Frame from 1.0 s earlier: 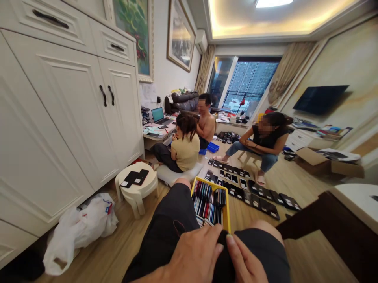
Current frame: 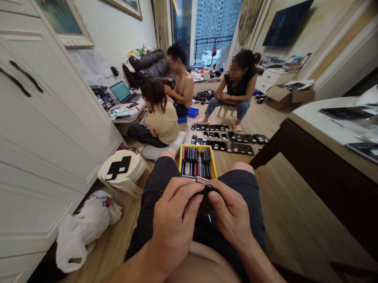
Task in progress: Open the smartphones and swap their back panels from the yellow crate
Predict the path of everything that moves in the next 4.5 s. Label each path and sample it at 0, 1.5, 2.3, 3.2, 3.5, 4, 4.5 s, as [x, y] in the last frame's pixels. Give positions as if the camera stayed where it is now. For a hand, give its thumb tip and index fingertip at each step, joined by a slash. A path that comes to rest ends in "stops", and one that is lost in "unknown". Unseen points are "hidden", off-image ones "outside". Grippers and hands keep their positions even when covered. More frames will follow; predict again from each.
black smartphone with white label: [204, 212] [205, 206] [202, 212] [200, 198] [191, 205] [192, 209] [193, 206]
left hand: [196, 193]/[205, 188] [202, 203]/[197, 205] [186, 218]/[192, 218] [176, 198]/[179, 189] [173, 201]/[178, 195] [178, 188]/[183, 186] [185, 192]/[172, 210]
right hand: [209, 190]/[202, 195] [211, 196]/[198, 188] [224, 203]/[215, 199] [225, 197]/[221, 192] [205, 209]/[197, 201] [202, 205]/[197, 213] [202, 202]/[213, 222]

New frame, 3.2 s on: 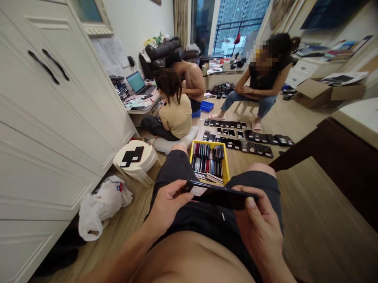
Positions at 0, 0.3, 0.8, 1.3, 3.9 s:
black smartphone with white label: [219, 196] [208, 201] [208, 205] [210, 202] [199, 204]
left hand: [193, 192]/[195, 184] [189, 195]/[194, 189] [195, 182]/[199, 181] [202, 187]/[188, 203] [195, 184]/[187, 199]
right hand: [247, 198]/[243, 193] [223, 207]/[215, 198] [219, 202]/[212, 210] [220, 199]/[229, 221] [200, 201]/[196, 193]

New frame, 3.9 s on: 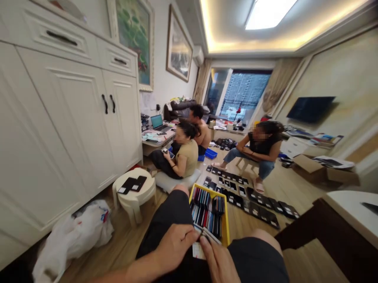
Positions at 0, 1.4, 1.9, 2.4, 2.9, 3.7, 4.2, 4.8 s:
black smartphone with white label: [199, 255] [179, 264] [179, 257] [194, 271] [190, 279] [217, 265] [225, 262] [217, 267]
left hand: [199, 229]/[189, 246] [185, 242]/[182, 244] [180, 231]/[175, 232] [187, 254]/[185, 252] [182, 259]/[176, 258] [212, 261]/[210, 276] [225, 260]/[219, 277] [231, 244]/[230, 247]
right hand: [201, 251]/[196, 244] [183, 259]/outside [188, 264]/outside [211, 272]/outside [210, 269]/[202, 280] [226, 256]/[217, 245] [230, 246]/[228, 242] [237, 250]/[226, 241]

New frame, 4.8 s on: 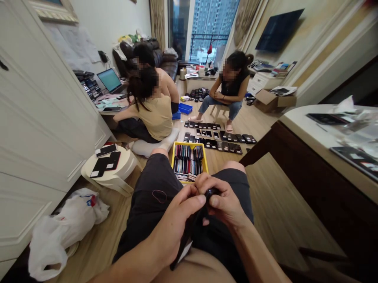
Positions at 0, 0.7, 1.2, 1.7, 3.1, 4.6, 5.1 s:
black smartphone with white label: [194, 224] [191, 231] [189, 234] [200, 224] [178, 215] [192, 217] [194, 218]
left hand: [206, 197]/[206, 197] [200, 198]/[204, 182] [196, 198]/[200, 182] [192, 237]/[192, 250] [169, 178]/[172, 188] [190, 190]/[190, 194] [195, 196]/[196, 197]
right hand: [212, 202]/[202, 194] [204, 202]/[193, 196] [199, 204]/[191, 200] [209, 196]/[203, 192] [181, 214]/[189, 234] [199, 191]/[196, 207] [204, 191]/[194, 203]

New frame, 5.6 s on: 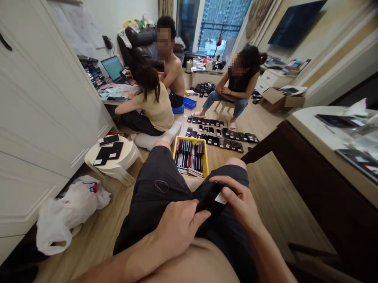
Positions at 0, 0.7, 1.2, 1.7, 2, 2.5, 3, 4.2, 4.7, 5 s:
black smartphone with white label: [209, 204] [209, 198] [209, 202] [189, 192] [177, 187] [190, 177] [190, 182] [181, 193] [181, 200] [180, 195]
left hand: [206, 209]/[198, 222] [189, 197]/[191, 201] [187, 193]/[191, 198] [170, 169]/[170, 182] [162, 169]/[163, 175] [181, 185]/[184, 177] [194, 200]/[190, 178] [186, 189]/[188, 181] [189, 191]/[182, 186] [186, 188]/[181, 183]
right hand: [220, 186]/[211, 181] [239, 186]/[228, 177] [237, 190]/[220, 189] [210, 180]/[207, 194] [186, 210]/[185, 171] [182, 183]/[186, 164] [189, 172]/[185, 168] [195, 165]/[196, 179] [193, 166]/[200, 180] [193, 166]/[198, 182]

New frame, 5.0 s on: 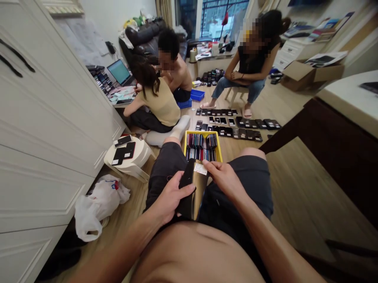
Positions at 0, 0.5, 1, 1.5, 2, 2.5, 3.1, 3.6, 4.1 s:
black smartphone with white label: [193, 189] [192, 180] [160, 178] [144, 174] [177, 181] [184, 192] [191, 180] [190, 180] [189, 160]
red rubber band: hidden hidden hidden [172, 180] hidden hidden [199, 188] [200, 173] [200, 161]
left hand: [198, 183]/[193, 177] [195, 175]/[194, 170] [158, 166]/[159, 164] [149, 175]/[151, 168] [179, 190]/[184, 177] [182, 199]/[186, 178] [186, 183]/[188, 175] [187, 174]/[190, 172] [192, 160]/[190, 155]
right hand: [204, 160]/[211, 176] [202, 160]/[208, 177] [165, 174]/[173, 189] [176, 180]/[177, 181] [184, 178]/[185, 176] [201, 188]/[188, 171] [231, 173]/[221, 170] [188, 185]/[189, 177] [224, 165]/[225, 161]

